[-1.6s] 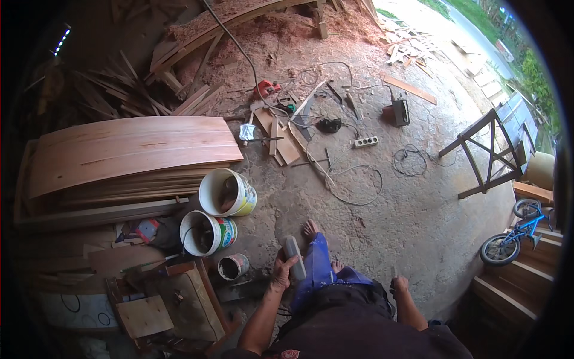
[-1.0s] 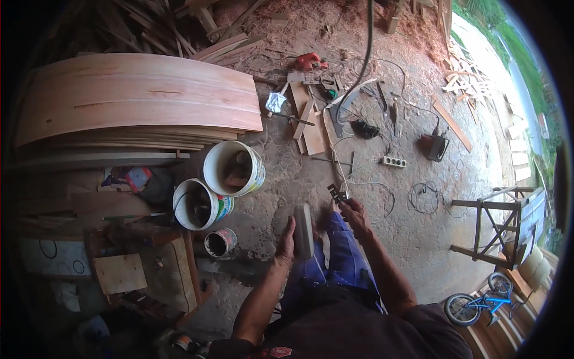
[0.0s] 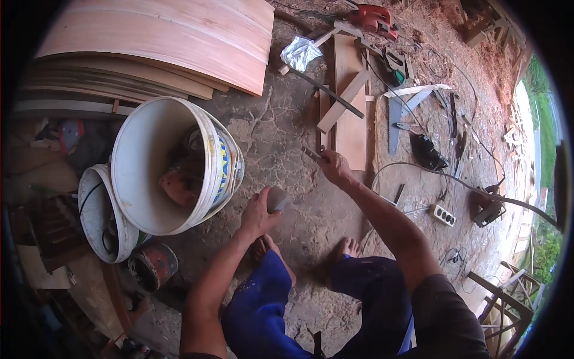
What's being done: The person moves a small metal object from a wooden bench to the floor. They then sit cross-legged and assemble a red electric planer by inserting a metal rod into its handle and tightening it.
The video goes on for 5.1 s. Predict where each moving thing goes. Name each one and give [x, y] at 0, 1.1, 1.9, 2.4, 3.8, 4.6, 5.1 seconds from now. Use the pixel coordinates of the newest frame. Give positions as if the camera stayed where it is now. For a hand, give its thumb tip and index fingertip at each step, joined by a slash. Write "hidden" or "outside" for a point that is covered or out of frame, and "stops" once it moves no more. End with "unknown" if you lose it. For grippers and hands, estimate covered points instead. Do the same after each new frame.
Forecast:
grey sharpening stone: [276, 199] hidden [277, 181] stops
small metal planer blade holder: [313, 155] [291, 149] [282, 157] [286, 160] [283, 182] [312, 182] [284, 165]
short wide wooden board: [351, 108] [351, 108] [351, 108] [354, 119] [343, 168] [332, 209] [332, 209]
narrow wooden batten: [343, 101] [344, 101] [290, 114] stops
dark flat metal file: [328, 92] [328, 92] [306, 99] [280, 109] stops
left hand: [278, 213]/[266, 186] [279, 139]/[287, 138] [266, 142]/[275, 144] [271, 142]/[280, 146] [272, 166]/[280, 169] [310, 174]/[314, 168] [274, 161]/[278, 152]
right hand: [318, 160]/[321, 158] [317, 134]/[313, 120] [324, 135]/[336, 119] [342, 159]/[358, 133] [331, 152]/[352, 133] [380, 219]/[399, 195] [382, 215]/[380, 205]

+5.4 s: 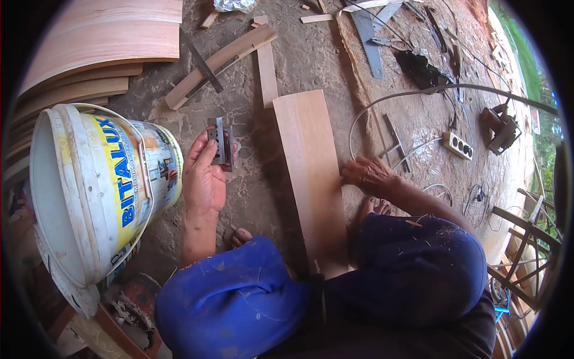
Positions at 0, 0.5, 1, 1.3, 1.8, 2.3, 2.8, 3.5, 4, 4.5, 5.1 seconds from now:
small metal planer blade holder: [222, 144] [245, 147] [315, 132] [338, 154] stops
metal T-handle socket wrench: [387, 151] [386, 160] [405, 154] stops
long curved wood strip: [370, 112] [393, 90] stops
left hand: [210, 143]/[212, 129] [235, 144]/[239, 132] [306, 138]/[313, 123] [328, 157]/[334, 140] [262, 48]/[251, 33] [278, 46]/[271, 26] [262, 49]/[257, 29] [293, 20]/[283, 3] [312, 25]/[288, 2] [312, 32]/[289, 8] [313, 34]/[290, 12]
right hand: [352, 180]/[350, 176] [399, 172]/[397, 163] [392, 150]/[387, 135] [477, 214]/[447, 180] [464, 212]/[427, 188] [471, 155]/[461, 150] [461, 161]/[464, 160] [471, 178]/[476, 179] [375, 26]/[371, 32] outside outside

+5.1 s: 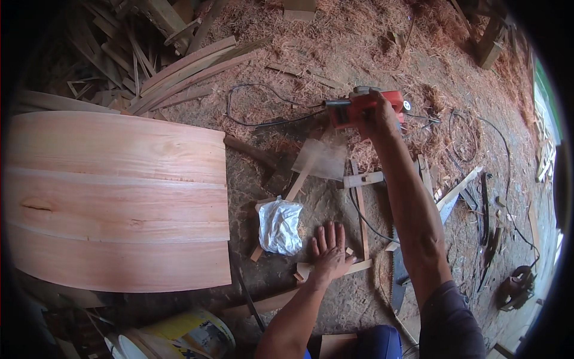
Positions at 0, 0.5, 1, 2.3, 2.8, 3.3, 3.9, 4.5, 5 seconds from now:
red electric planer: [368, 109] [447, 267] [402, 340] outside outside outside outside outside [300, 358]
metal T-handle socket wrench: [398, 353] [398, 353] [398, 353] [398, 353] [398, 353] [398, 353] [402, 334] outside outside
short wide wooden board: [338, 346] [338, 346] [338, 346] outside outside stops
left hand: [354, 257]/[337, 225] [355, 247]/[338, 212] [334, 308]/[345, 306] outside/[256, 335] outside/[262, 347] outside/[260, 348] outside/[263, 346] outside outside
right hand: [370, 89]/[362, 92] [446, 290]/[448, 289] outside/[400, 358] [337, 342]/[340, 333] outside/[324, 358] outside/[326, 353] [408, 358]/[420, 351] outside outside

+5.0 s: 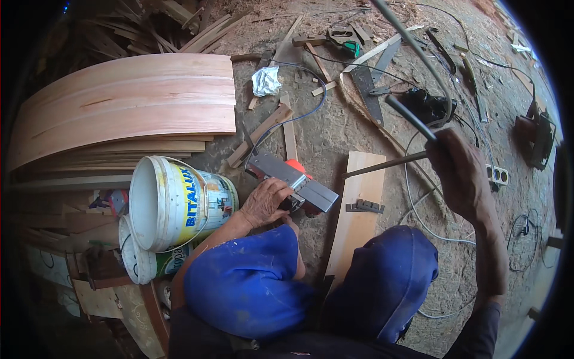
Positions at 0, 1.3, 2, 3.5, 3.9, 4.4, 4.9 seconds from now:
red electric planer: [291, 182] [292, 181] [279, 175] stops
metal T-handle socket wrench: [395, 162] [328, 138] [326, 136] [287, 114] [291, 127] [290, 126] [287, 111]
left hand: [285, 215]/[292, 192] [294, 214]/[298, 205] [298, 80]/[323, 79] [269, 84]/[274, 65] [294, 141]/[300, 141] [296, 143]/[303, 137] [297, 140]/[296, 140]
right hand: [430, 149]/[434, 147] [346, 93]/[355, 105] [336, 92]/[354, 91] [292, 86]/[299, 75] [282, 84]/[282, 82] [280, 99]/[276, 102] [272, 108]/[279, 106]

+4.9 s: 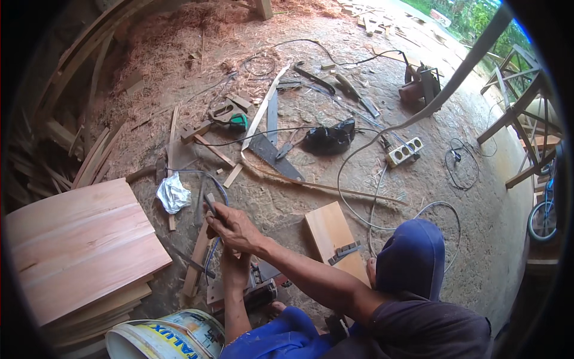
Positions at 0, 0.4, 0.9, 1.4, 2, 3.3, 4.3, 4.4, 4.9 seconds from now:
metal T-handle socket wrench: [218, 218] [216, 212] [225, 212] [218, 196] [223, 211] [255, 202] [225, 223] [232, 223] [245, 217]
left hand: [244, 241]/[241, 240] [242, 244]/[238, 245] [252, 249]/[245, 242] [254, 251]/[248, 245] [251, 254]/[245, 254] [254, 250]/[255, 249] [246, 250]/[248, 233] [250, 252]/[252, 235] [256, 248]/[260, 232]
right hand: [207, 224]/[210, 218] [208, 222]/[215, 205] [212, 214]/[214, 200] [207, 219]/[211, 200] [207, 217]/[213, 199] [241, 173]/[236, 160] [185, 199]/[198, 187] [194, 201]/[204, 190] [214, 182]/[232, 179]

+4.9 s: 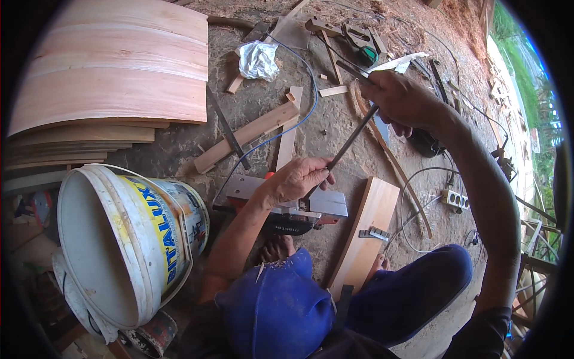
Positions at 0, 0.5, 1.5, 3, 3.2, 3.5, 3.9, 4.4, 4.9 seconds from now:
metal T-handle socket wrench: [351, 140] [354, 151] [329, 137] [305, 150] [302, 134] [298, 130] [298, 133] [295, 124] [306, 134]
left hand: [327, 173]/[338, 162] [331, 148]/[341, 133] [295, 58]/[325, 56] [307, 153]/[315, 154] [300, 154]/[304, 148] [301, 155]/[294, 139] [301, 170]/[296, 166] [302, 169]/[295, 165] [298, 168]/[299, 154]
right hand: [363, 86]/[377, 100] [381, 98]/[383, 111] [343, 84]/[353, 86] [293, 84]/[300, 60] [290, 98]/[308, 71] [289, 110]/[304, 98] [297, 105]/[289, 101] [291, 117]/[294, 102] [305, 116]/[309, 102]

